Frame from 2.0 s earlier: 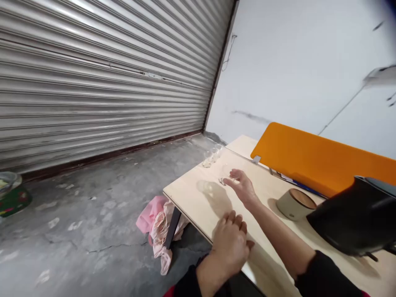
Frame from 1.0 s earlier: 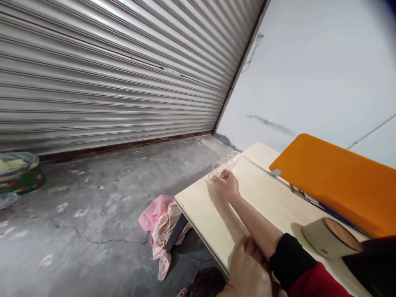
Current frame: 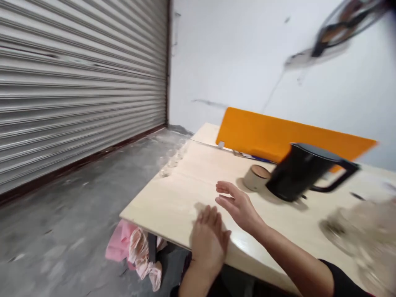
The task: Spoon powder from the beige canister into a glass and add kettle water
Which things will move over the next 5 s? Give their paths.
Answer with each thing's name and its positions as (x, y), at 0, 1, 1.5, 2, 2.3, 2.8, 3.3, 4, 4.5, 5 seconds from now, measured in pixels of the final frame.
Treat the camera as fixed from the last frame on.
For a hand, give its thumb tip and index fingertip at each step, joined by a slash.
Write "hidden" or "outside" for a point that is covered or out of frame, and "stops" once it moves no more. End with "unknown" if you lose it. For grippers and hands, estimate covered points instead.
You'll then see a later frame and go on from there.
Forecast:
clear plastic cup: hidden outside outside outside outside outside (265, 215) (261, 205) stops
left hand: (227, 228)/(221, 213) (217, 237)/(220, 223) (219, 236)/(219, 213) (219, 237)/(219, 219) (220, 236)/(216, 216) (227, 233)/(217, 214) (227, 229)/(220, 212) stops
right hand: (217, 197)/(217, 185) outside outside outside outside outside (271, 218)/(268, 221) (269, 212)/(262, 207) (259, 175)/(263, 164) (254, 177)/(258, 168)

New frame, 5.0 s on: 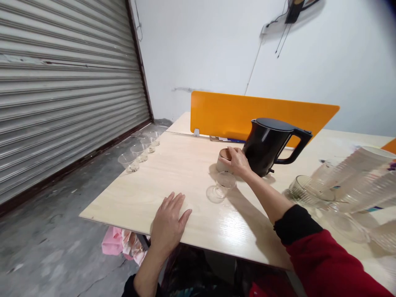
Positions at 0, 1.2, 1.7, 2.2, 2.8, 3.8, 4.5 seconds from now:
beige canister: (225, 162) (218, 220) (218, 220) (224, 219) (221, 219) (225, 219) (225, 219)
round wooden lid: (227, 153) (225, 212) (224, 213) (266, 197) (263, 206) stops
long gold spoon: hidden hidden hidden hidden (322, 196) (286, 207) (240, 224)
left hand: (189, 209)/(186, 196) (237, 234)/(219, 194) (236, 234)/(218, 195) (236, 239)/(220, 199) (233, 237)/(216, 200) (237, 240)/(218, 199) (237, 241)/(218, 198)
right hand: (221, 158)/(227, 148) (214, 228)/(220, 190) (217, 218)/(219, 192) (257, 200)/(259, 181) (316, 202)/(330, 191) (323, 227)/(316, 217) (259, 231)/(245, 226)

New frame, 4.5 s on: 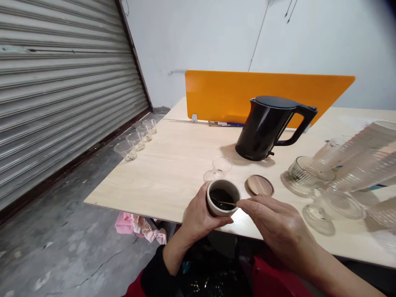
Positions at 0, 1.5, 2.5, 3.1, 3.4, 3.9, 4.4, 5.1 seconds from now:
round wooden lid: (260, 186) (260, 186) (260, 186) (260, 186) (260, 186) (259, 186) (243, 193) (226, 199)
long gold spoon: (234, 204) (251, 167) (347, 164) (325, 177) stops
right hand: (251, 210)/(236, 205) (275, 167)/(273, 166) (374, 168)/(366, 165) (344, 173)/(337, 176) (349, 173)/(367, 166) (254, 191)/(252, 180) (237, 202)/(235, 174) (216, 216)/(214, 183)

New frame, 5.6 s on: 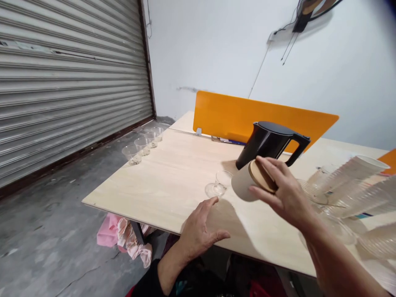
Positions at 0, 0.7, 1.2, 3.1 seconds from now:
beige canister: (249, 182) (221, 159) (222, 159) (229, 162)
round wooden lid: (262, 177) (225, 151) (226, 152) (231, 153)
left hand: (231, 235)/(218, 198) (227, 226)/(218, 199) (226, 225)/(218, 199) (223, 221)/(219, 203)
right hand: (249, 185)/(254, 157) (218, 157)/(221, 145) (222, 155)/(226, 144) unknown

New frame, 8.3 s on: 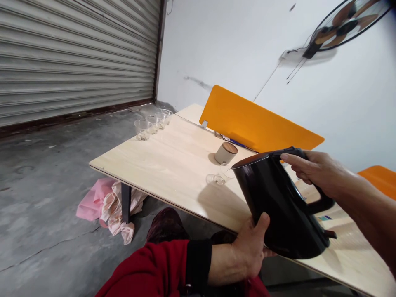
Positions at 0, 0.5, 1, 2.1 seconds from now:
black electric kettle: (278, 204) (280, 198) (276, 180) (264, 159)
left hand: (266, 212)/(269, 213) (272, 211)/(263, 204) unknown

